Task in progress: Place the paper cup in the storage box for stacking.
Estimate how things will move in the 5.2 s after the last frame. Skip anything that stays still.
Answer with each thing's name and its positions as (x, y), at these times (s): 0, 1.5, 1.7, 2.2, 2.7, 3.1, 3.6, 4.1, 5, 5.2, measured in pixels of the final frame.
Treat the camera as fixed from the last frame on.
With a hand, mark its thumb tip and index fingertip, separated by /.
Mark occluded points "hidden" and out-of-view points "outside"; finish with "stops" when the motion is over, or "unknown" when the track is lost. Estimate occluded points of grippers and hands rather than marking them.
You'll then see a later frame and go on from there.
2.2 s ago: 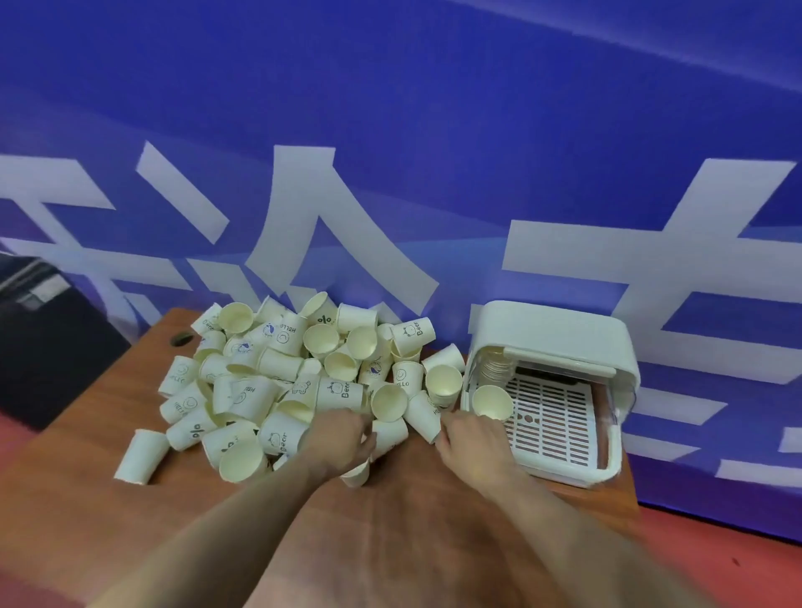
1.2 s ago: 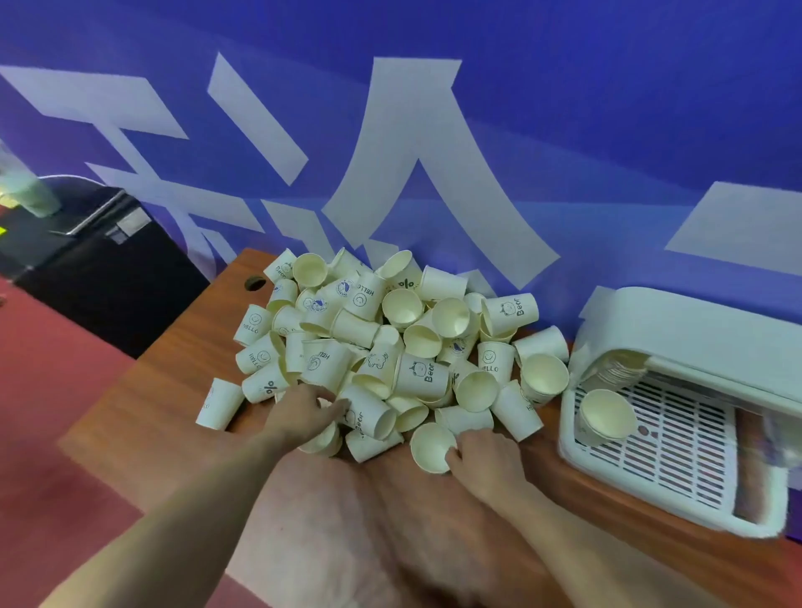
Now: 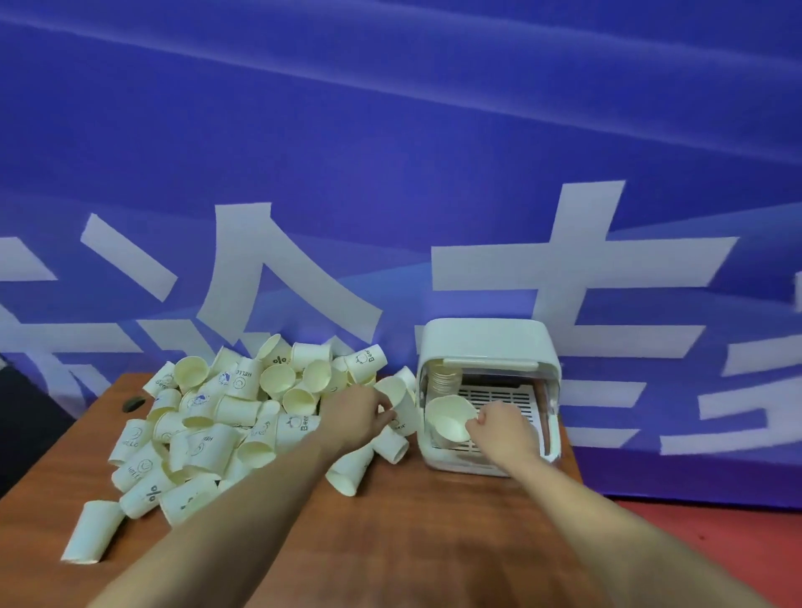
white paper cup: (450, 420) (482, 393) (464, 391) (450, 402) (447, 409) (444, 406) (444, 406) (444, 406) hidden hidden
white paper cup: (399, 403) (399, 403) (399, 403) (399, 403) (399, 403) (399, 403) (399, 403) (398, 401) (410, 392) (437, 393)
white paper cup: (347, 426) (347, 426) (347, 426) (347, 426) (347, 426) (347, 426) (347, 426) (349, 421) (351, 386) (368, 391)
left hand: (395, 408)/(388, 412) (427, 413)/(419, 411) (418, 411)/(408, 409) (400, 420)/(393, 416) (384, 427)/(377, 427) (355, 428)/(350, 429) (327, 442)/(339, 434) (326, 434)/(333, 442) (341, 415)/(340, 415) (354, 413)/(352, 422)
right hand: (476, 426)/(484, 438) (507, 399)/(513, 415) (489, 395)/(498, 410) (472, 405)/(479, 418) (461, 405)/(469, 426) (425, 412)/(434, 428) (402, 412)/(400, 412) (407, 413)/(403, 413) (424, 411)/(417, 409) (447, 419)/(445, 417)

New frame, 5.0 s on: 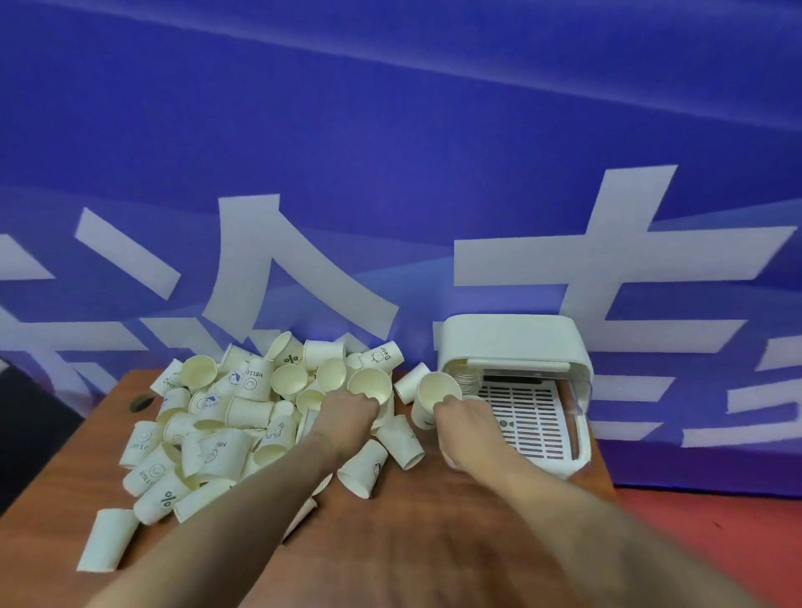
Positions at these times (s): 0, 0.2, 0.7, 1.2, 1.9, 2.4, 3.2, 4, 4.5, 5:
white paper cup: (435, 397) (465, 400) (489, 396) (473, 409) (473, 411) (482, 415) hidden hidden hidden hidden
white paper cup: (371, 390) (390, 397) (415, 391) (405, 401) (418, 390) (466, 387) (468, 402) (468, 409) stops
left hand: (361, 421)/(360, 422) (375, 419)/(373, 429) (411, 404)/(400, 420) (406, 413)/(390, 424) (411, 417)/(396, 426) (468, 403)/(454, 408) (469, 421)/(457, 425) (434, 410)/(431, 398) (311, 415)/(305, 407) (309, 420)/(303, 417)
right hand: (450, 418)/(443, 414) (477, 428)/(473, 424) (509, 424)/(497, 421) (491, 431)/(484, 428) (487, 430)/(482, 411) (531, 433)/(524, 412) (521, 434)/(515, 411) (497, 434)/(501, 438) (407, 425)/(409, 420) (360, 395)/(345, 382)

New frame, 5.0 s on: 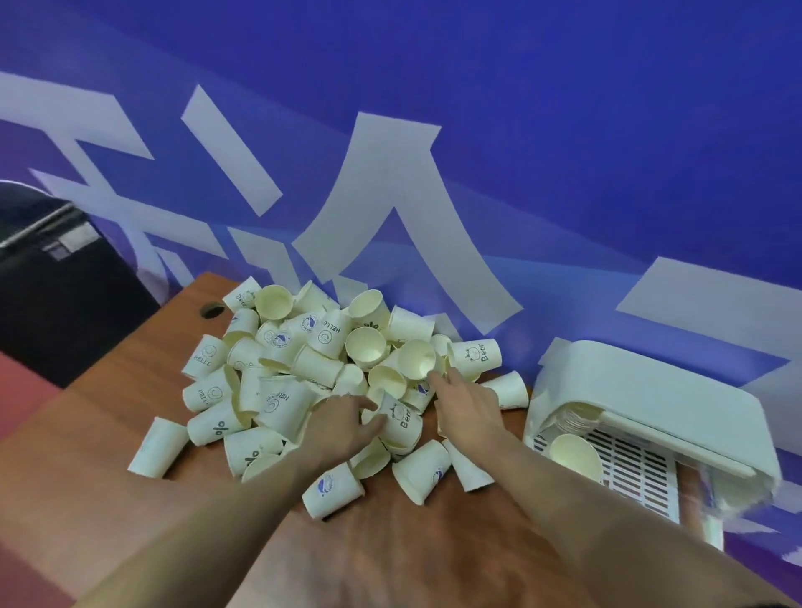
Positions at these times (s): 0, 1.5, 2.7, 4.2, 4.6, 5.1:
white paper cup: (416, 360) (650, 492) (586, 467) hidden hidden hidden
white paper cup with bear print: (397, 422) (529, 447) (551, 427) (580, 461) stops
left hand: (386, 411)/(376, 400) (530, 468)/(504, 472) (540, 452)/(515, 460) (568, 472)/(564, 449) (415, 426)/(404, 414) (337, 420)/(328, 404)
right hand: (449, 401)/(435, 378) (637, 548)/(654, 572) (587, 500)/(583, 474) (606, 515)/(600, 504) (502, 483)/(504, 478) (437, 435)/(448, 449)

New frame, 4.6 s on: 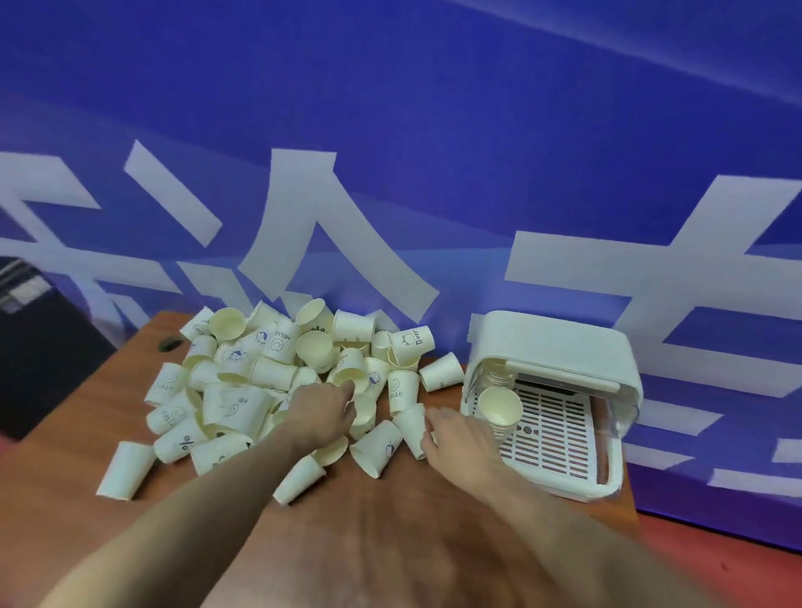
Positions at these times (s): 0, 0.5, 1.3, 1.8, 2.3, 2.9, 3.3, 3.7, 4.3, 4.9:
white paper cup: (361, 412) (361, 412) (380, 413) (467, 395) (527, 398) (500, 402) (502, 403) (510, 407) hidden hidden
white paper cup with animal print: (298, 406) (298, 406) (315, 402) (412, 384) (467, 381) (464, 378) (473, 377) (497, 384) (494, 408) (497, 400)
left hand: (354, 398)/(346, 393) (291, 413)/(282, 401) (306, 384)/(289, 399) (394, 372)/(379, 395) (445, 378)/(433, 397) (444, 375)/(431, 391) (454, 373)/(439, 391) (477, 377)/(463, 396) (479, 394)/(462, 407) (430, 389)/(407, 406)
right hand: (426, 427)/(429, 425) (379, 408)/(390, 420) (402, 409)/(407, 419) (491, 403)/(497, 418) (548, 408)/(552, 424) (519, 404)/(524, 414) (519, 398)/(529, 421) (541, 406)/(551, 435) (557, 422)/(567, 447) (531, 439)/(541, 460)

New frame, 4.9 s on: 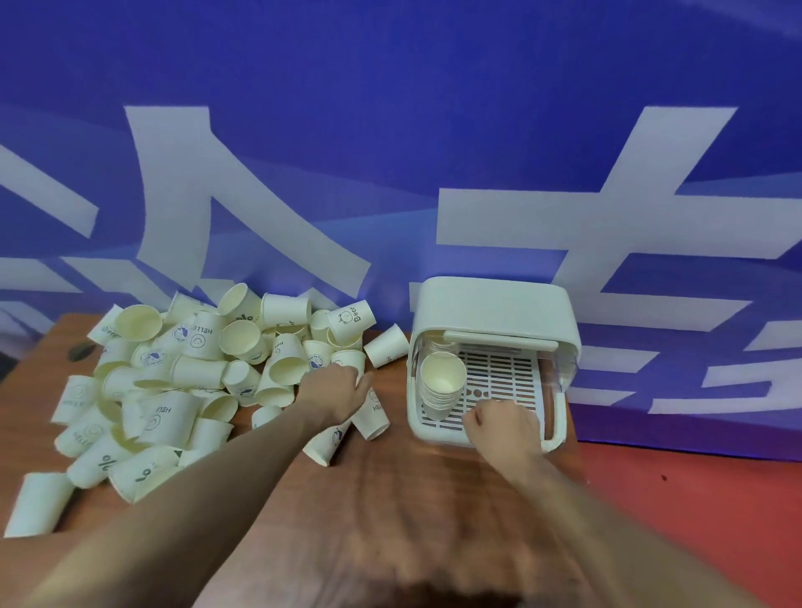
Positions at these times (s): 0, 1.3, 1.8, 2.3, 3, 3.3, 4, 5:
white paper cup with blue logo: (327, 443) (321, 431) (385, 383) (449, 366) (439, 380) (442, 369) stops
white paper cup: (267, 417) (272, 418) (321, 389) (384, 385) (389, 403) (416, 409) (494, 409) (482, 405)
left hand: (370, 371)/(349, 390) (252, 423)/(245, 428) (297, 386)/(284, 404) (360, 381)/(347, 402) (368, 396)/(354, 416) (395, 401)/(376, 420) (477, 409)/(471, 428) (467, 406)/(457, 431)
right hand: (477, 409)/(488, 429) (337, 433)/(347, 449) (405, 393)/(414, 414) (471, 379)/(483, 401) (461, 391)/(464, 406) (460, 383)/(475, 410) (556, 409)/(568, 446) (530, 419)/(546, 451)

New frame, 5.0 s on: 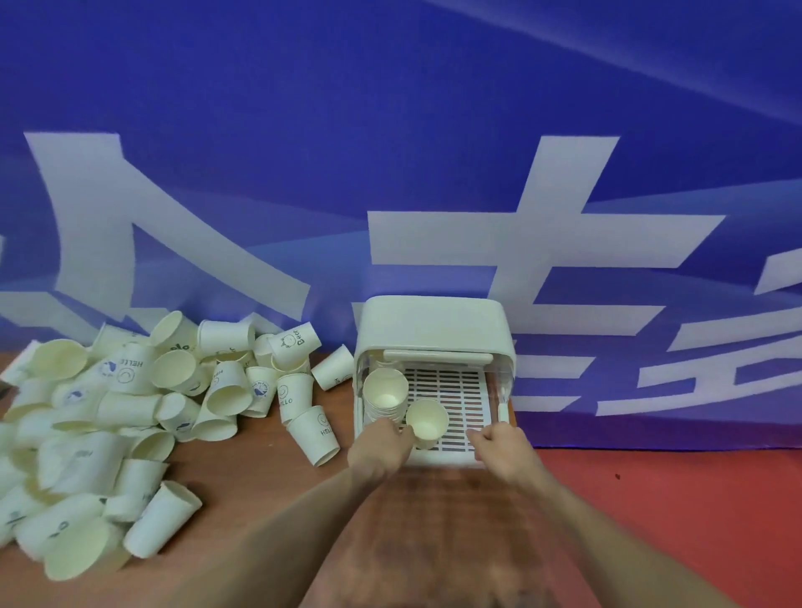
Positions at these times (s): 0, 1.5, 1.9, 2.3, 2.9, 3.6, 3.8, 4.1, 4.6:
white paper cup: (228, 389) (228, 389) (235, 409) (315, 434) (448, 405) (428, 417) (435, 421) (435, 421) hidden
white paper cup with HELLO print: (90, 463) (96, 462) (97, 460) (220, 456) (383, 442) (400, 434) (407, 432) (421, 414) (436, 411)
left hand: (409, 424)/(400, 451) (74, 485)/(67, 476) (84, 458)/(64, 483) (209, 459)/(194, 479) (357, 433)/(344, 458) (380, 420)/(364, 452) (384, 420)/(369, 450) (398, 411)/(395, 443) (416, 412)/(419, 438)
right hand: (471, 432)/(486, 463) (240, 389)/(250, 395) (254, 404)/(259, 413) (335, 436)/(345, 450) (469, 416)/(475, 438) (447, 421)/(453, 438) (457, 423)/(462, 441) (475, 429)/(481, 453) (495, 433)/(500, 456)

